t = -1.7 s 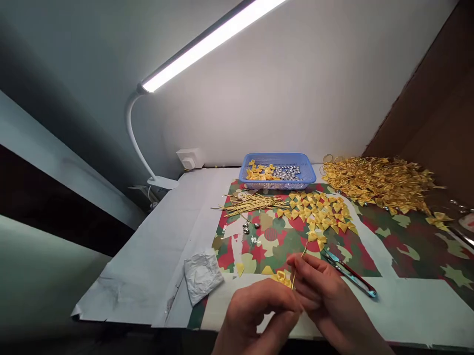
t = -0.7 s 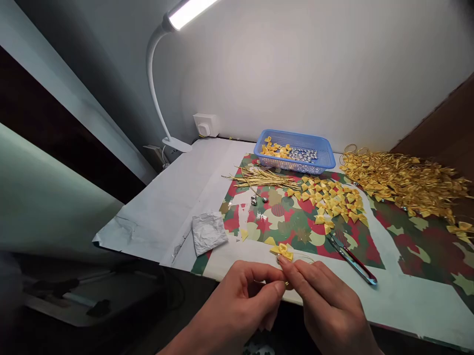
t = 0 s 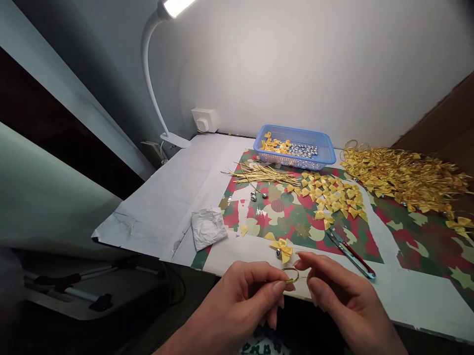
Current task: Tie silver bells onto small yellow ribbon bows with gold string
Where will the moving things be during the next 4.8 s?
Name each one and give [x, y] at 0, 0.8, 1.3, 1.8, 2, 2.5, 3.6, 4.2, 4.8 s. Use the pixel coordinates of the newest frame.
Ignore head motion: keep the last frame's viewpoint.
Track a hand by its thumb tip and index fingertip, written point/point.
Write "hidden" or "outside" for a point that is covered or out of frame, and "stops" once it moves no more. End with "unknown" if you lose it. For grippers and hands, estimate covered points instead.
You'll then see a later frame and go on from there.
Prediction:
gold string piece: [292, 279] [290, 282] [288, 280] [285, 282] [285, 280] [282, 268] [311, 294] [292, 278] [293, 278]
left hand: [294, 283]/[296, 303] [287, 285]/[287, 319] [285, 279]/[292, 300] [287, 285]/[295, 304] [291, 288]/[298, 293] [280, 270]/[284, 287] [306, 303]/[313, 316] [290, 287]/[297, 297] [294, 282]/[296, 307]
right hand: [310, 282]/[295, 259] [299, 283]/[290, 285] [301, 283]/[293, 287] [302, 286]/[289, 283] [302, 284]/[289, 281] [316, 248]/[301, 239] [310, 262]/[298, 252] [315, 260]/[309, 265] [303, 271]/[293, 282]

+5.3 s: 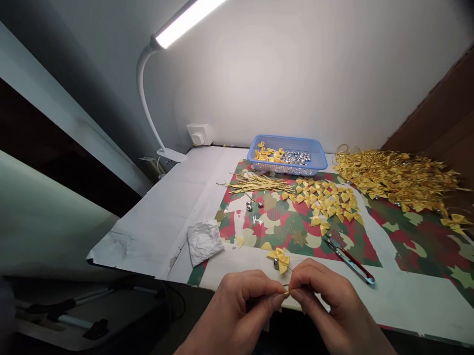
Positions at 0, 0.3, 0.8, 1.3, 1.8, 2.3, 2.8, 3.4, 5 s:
gold string piece: [287, 291] [288, 287] [290, 283] [291, 290] [290, 277] [297, 276] [296, 270] [291, 275] [268, 263]
yellow ribbon bow with silver bell: [279, 260] [279, 260] [279, 260] [281, 260] [291, 261] [295, 263] [293, 262] [293, 259] [276, 246]
left hand: [285, 295]/[289, 323] [284, 288]/[287, 314] [288, 280]/[291, 302] [273, 251]/[281, 252] [285, 250]/[284, 257] [286, 258]/[301, 264] [294, 266]/[300, 264] [294, 259]/[291, 259] [272, 247]/[260, 244]
right hand: [296, 286]/[295, 305] [299, 285]/[296, 302] [301, 281]/[297, 295] [302, 280]/[310, 300] [301, 271]/[304, 292] [309, 267]/[301, 266] [309, 267]/[299, 264] [303, 266]/[293, 262] unknown

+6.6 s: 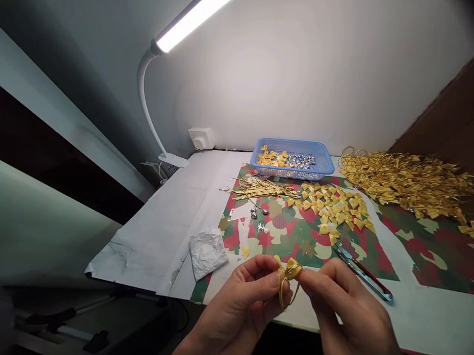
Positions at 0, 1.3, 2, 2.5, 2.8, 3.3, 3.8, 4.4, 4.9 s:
gold string piece: [284, 295] [286, 298] [288, 303] [292, 307] [289, 312] [290, 313] [292, 304] [290, 307] [292, 309]
yellow ribbon bow with silver bell: [291, 270] [293, 276] [294, 282] [297, 288] [294, 289] [295, 288] [295, 282] [296, 288] [298, 289]
left hand: [290, 280]/[277, 267] [289, 280]/[278, 279] [293, 290]/[281, 287] [297, 299]/[290, 290] [296, 297]/[287, 282] [296, 294]/[285, 290] [298, 295]/[294, 291] stops
right hand: [309, 285]/[292, 278] [307, 290]/[295, 292] [306, 292]/[299, 299] [301, 294]/[301, 309] unknown

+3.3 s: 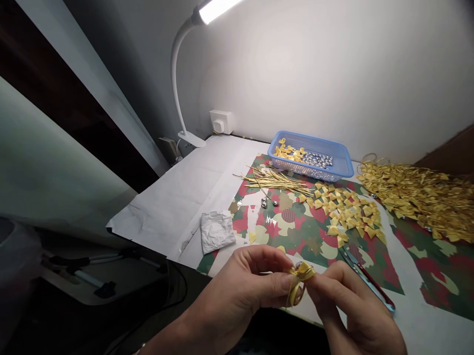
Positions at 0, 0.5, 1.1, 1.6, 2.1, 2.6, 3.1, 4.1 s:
gold string piece: [295, 294] [297, 287] [294, 290] [296, 292] [295, 290] [294, 290] [293, 288] [286, 277]
yellow ribbon bow with silver bell: [302, 273] [303, 269] [302, 274] [304, 275] [303, 272] [302, 274] [300, 274] [294, 261]
left hand: [306, 278]/[293, 273] [306, 280]/[301, 275] [307, 283]/[306, 279] [307, 282]/[303, 278] [307, 282]/[303, 277] [305, 281]/[300, 276] [302, 282]/[297, 274] [296, 265]/[295, 266]
right hand: [312, 288]/[298, 279] [318, 287]/[298, 267] [320, 288]/[302, 281] [321, 290]/[299, 279] [323, 286]/[299, 270] [320, 285]/[298, 279] [313, 282]/[305, 282] [313, 279]/[293, 268]

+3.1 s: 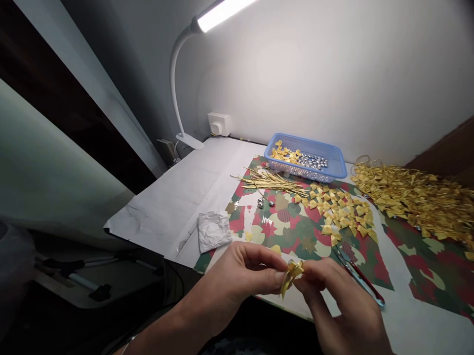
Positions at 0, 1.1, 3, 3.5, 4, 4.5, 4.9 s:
gold string piece: [286, 284] [279, 273] [274, 262] [287, 284] [295, 288] [298, 287] [297, 297]
yellow ribbon bow with silver bell: [293, 271] [287, 259] [278, 249] [290, 267] [296, 280] [300, 280] [300, 285]
left hand: [294, 278]/[290, 271] [289, 262]/[288, 263] [283, 254]/[280, 244] [290, 269]/[295, 251] [282, 278]/[299, 286] [293, 283]/[301, 283] [287, 289]/[294, 297]
right hand: [306, 278]/[298, 279] [305, 275]/[286, 265] unknown

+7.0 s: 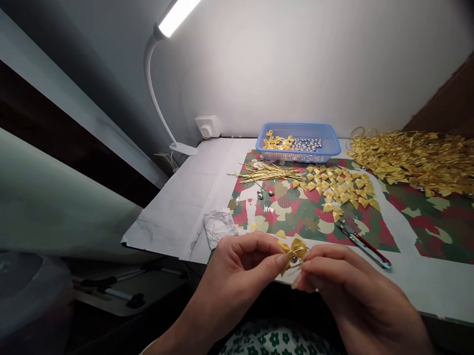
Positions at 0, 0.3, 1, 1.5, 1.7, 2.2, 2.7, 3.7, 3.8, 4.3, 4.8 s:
gold string piece: [291, 265] [289, 263] [291, 258] [290, 263] [290, 264] [290, 263] [291, 263] [300, 260] [295, 257] [299, 266] [295, 262]
left hand: [297, 257]/[296, 264] [288, 251]/[288, 260] [288, 249]/[289, 255] [293, 256]/[289, 263] [293, 258]/[290, 265] [294, 257]/[291, 265] [296, 261]/[292, 266] [298, 256]/[293, 268] [298, 256]/[294, 269] [299, 264]/[293, 273] [293, 259]/[288, 266]
right hand: [314, 281]/[296, 282] [311, 275]/[292, 260] [308, 270]/[297, 269] [311, 263]/[300, 271] [310, 263]/[302, 273] [308, 266]/[296, 267] [308, 265]/[299, 272] [316, 264]/[308, 247] [315, 265]/[302, 252] [375, 237]/[368, 240] [340, 251]/[328, 241]

